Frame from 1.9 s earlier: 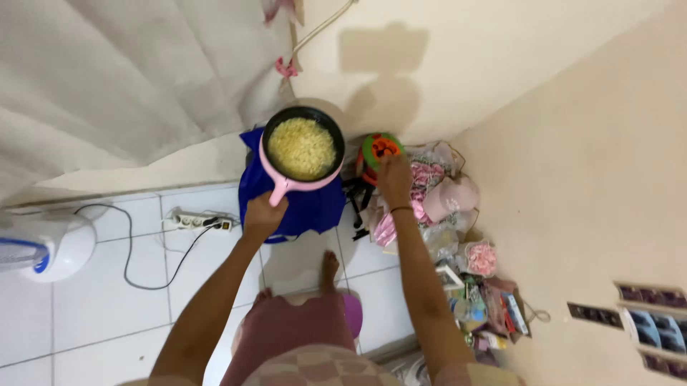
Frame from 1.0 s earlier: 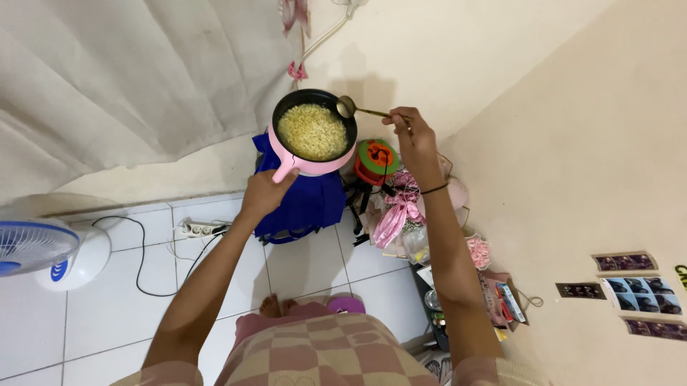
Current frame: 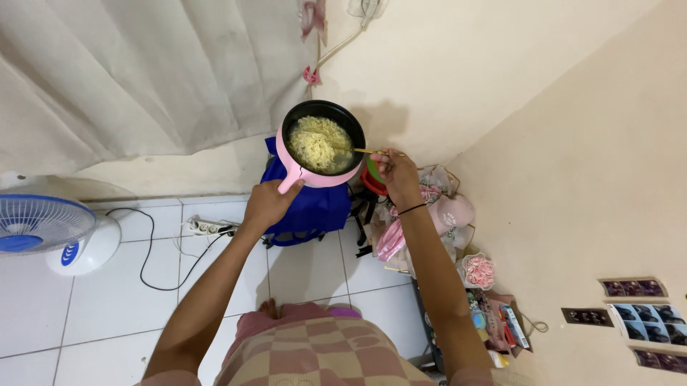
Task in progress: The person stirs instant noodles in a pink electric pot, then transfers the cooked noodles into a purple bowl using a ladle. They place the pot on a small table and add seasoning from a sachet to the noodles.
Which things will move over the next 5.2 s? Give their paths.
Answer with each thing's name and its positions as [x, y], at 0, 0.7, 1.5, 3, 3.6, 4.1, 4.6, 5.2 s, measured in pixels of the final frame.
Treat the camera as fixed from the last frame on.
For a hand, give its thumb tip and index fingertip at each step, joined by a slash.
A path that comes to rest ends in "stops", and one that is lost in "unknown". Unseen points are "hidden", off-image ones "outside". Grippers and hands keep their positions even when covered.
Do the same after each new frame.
pink electric pot with noodles: [321, 142] [328, 150] [319, 151] [324, 145] [337, 146] [338, 149] [331, 151] [307, 148]
long gold ladle spoon: [363, 150] [368, 137] [365, 143] [351, 142] [353, 139] [353, 150] [357, 144] [326, 135]
left hand: [299, 182]/[290, 197] [305, 191]/[292, 211] [293, 189]/[279, 210] [299, 181]/[287, 202] [312, 184]/[300, 204] [312, 187]/[299, 206] [303, 190]/[291, 209] [281, 192]/[271, 211]
right hand: [392, 151]/[384, 151] [386, 126]/[381, 129] [400, 132]/[392, 134] [358, 139]/[353, 136] [363, 138]/[362, 133] [373, 142]/[367, 139] [379, 143]/[375, 143] [348, 130]/[342, 134]

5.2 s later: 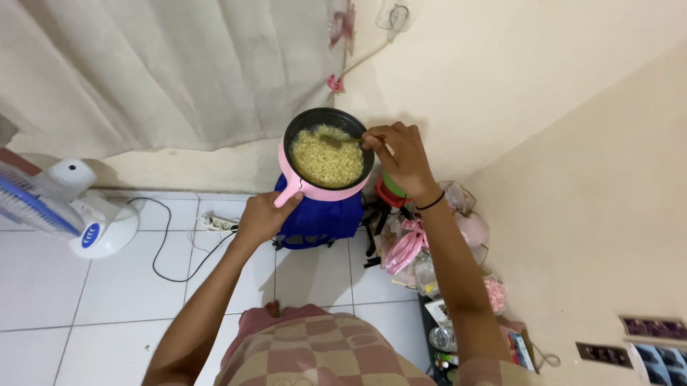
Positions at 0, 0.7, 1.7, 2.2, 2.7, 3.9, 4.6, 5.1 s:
pink electric pot with noodles: [327, 152] [201, 163] outside outside outside outside outside outside
long gold ladle spoon: [348, 140] [240, 136] outside outside outside outside outside outside
left hand: [297, 194]/[286, 212] [208, 228]/[210, 241] outside outside outside outside outside outside
right hand: [370, 137]/[364, 140] [292, 160]/[280, 146] outside outside outside outside outside outside

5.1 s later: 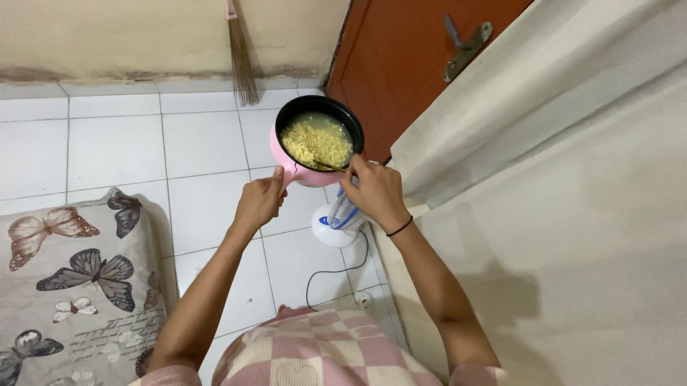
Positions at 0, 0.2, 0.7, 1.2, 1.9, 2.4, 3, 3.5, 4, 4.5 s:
pink electric pot with noodles: [318, 139] [319, 135] [327, 145] [330, 157] [335, 173] [339, 188] [386, 235] [389, 319] outside outside
long gold ladle spoon: [332, 165] [340, 164] [354, 171] [363, 181] [381, 184] [383, 192] [405, 248] [388, 349] outside outside
left hand: [280, 167]/[286, 200] [281, 165]/[287, 198] [287, 172]/[289, 204] [285, 183]/[285, 215] [292, 204]/[285, 230] [295, 220]/[286, 243] [329, 253]/[313, 273] [328, 322]/[307, 337] [322, 378]/[298, 385] outside
right hand: [349, 175]/[356, 176] [354, 168]/[363, 171] [367, 169]/[376, 180] [378, 183]/[389, 193] [398, 192]/[404, 202] [410, 206]/[412, 207] [427, 274]/[433, 277] [408, 379]/[409, 385] outside outside

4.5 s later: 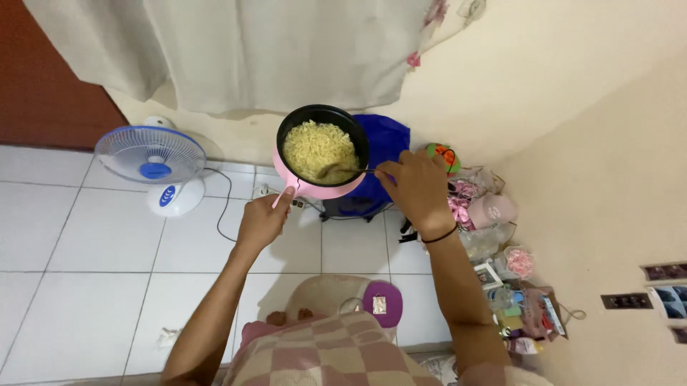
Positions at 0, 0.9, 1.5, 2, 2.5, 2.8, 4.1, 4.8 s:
pink electric pot with noodles: [321, 150] [386, 164] [406, 178] [401, 186] [393, 182] [384, 179] [395, 168] [426, 206]
long gold ladle spoon: [354, 170] [429, 169] [414, 208] [423, 207] [428, 196] [426, 189] [437, 179] [485, 234]
left hand: [291, 192]/[290, 216] [356, 202]/[344, 214] [374, 207]/[360, 219] [366, 214]/[354, 227] [360, 210]/[346, 226] [353, 208]/[341, 225] [361, 200]/[352, 215] [386, 225]/[371, 237]
right hand: [378, 171]/[384, 172] [446, 177]/[456, 187] [425, 214]/[435, 228] [436, 216]/[441, 229] [444, 198]/[449, 203] [448, 194]/[453, 202] [457, 216]/[452, 220] [487, 274]/[479, 268]

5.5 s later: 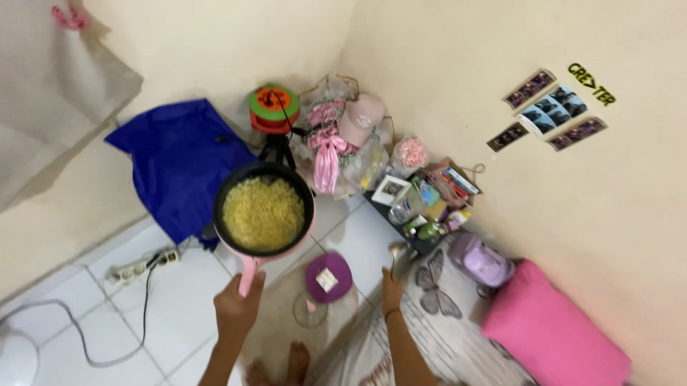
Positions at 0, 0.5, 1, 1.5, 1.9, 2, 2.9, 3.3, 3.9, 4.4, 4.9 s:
pink electric pot with noodles: [264, 212] [289, 216] [281, 228] [271, 206] [253, 171] [239, 157] [130, 213] [67, 232] outside outside outside
long gold ladle spoon: [394, 262] [361, 298] [343, 288] [381, 256] [384, 213] [365, 207] [251, 191] [199, 175] [159, 133] [126, 131] [132, 81]
purple plastic bowl: [328, 278] [328, 278] [321, 284] [343, 259] [343, 254] [330, 260] [263, 296] [240, 280] [189, 215] [163, 180] [174, 160]
silver seasoning sachet: [326, 280] [326, 280] [326, 280] [339, 262] [342, 258] [330, 263] [267, 308] [241, 289] [184, 210] [146, 175] [164, 124]
left hand: [261, 275]/[250, 296] [281, 258]/[275, 271] [270, 264]/[264, 276] [268, 251]/[260, 261] [267, 233]/[249, 240] [257, 229]/[238, 234] [189, 299]/[169, 309] [154, 307]/[142, 320] [101, 240]/[95, 255] [80, 206]/[76, 223] [106, 189]/[104, 204]
right hand: [384, 266]/[386, 282] [357, 298]/[346, 307] [328, 301]/[328, 303] [366, 272]/[365, 275] [378, 243]/[381, 243] [367, 237]/[375, 240] [281, 240]/[296, 231] [239, 224]/[255, 211] [193, 193]/[206, 181] [164, 195]/[180, 164] [183, 137]/[186, 124]

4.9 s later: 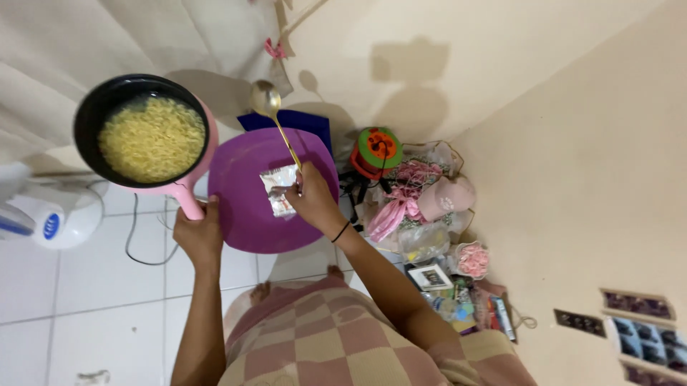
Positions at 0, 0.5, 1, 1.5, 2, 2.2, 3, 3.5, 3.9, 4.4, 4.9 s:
pink electric pot with noodles: [146, 133] [179, 166] [203, 202] [188, 224] [210, 197] [211, 191] [149, 150] [154, 151] [170, 154] [179, 157] [181, 152]
long gold ladle spoon: [281, 131] [471, 99] [435, 126] [413, 143] [408, 141] [417, 146] [330, 139] [335, 131] [331, 130] [329, 135] [340, 167]
purple plastic bowl: [272, 190] [299, 198] [304, 221] [283, 239] [296, 219] [302, 214] [273, 170] [265, 176] [272, 172] [277, 175] [281, 176]
silver seasoning sachet: [282, 190] [441, 146] [411, 158] [392, 138] stops
left hand: [212, 198]/[204, 207] [248, 218]/[242, 229] [262, 239]/[261, 255] [184, 226]/[175, 235] [256, 235]/[256, 251] [262, 229]/[263, 245] [226, 193]/[223, 204] [220, 193]/[215, 203] [231, 190]/[228, 198] [238, 193]/[235, 202] [238, 192]/[236, 201]
right hand: [289, 190]/[298, 182] [442, 147]/[456, 145] [412, 164]/[416, 165] [390, 146]/[398, 149] [399, 154]/[406, 147] [405, 159]/[405, 162] [335, 161]/[330, 169] [324, 167]/[332, 160] [319, 163]/[329, 159] [329, 166]/[333, 163] [337, 194]/[341, 191]

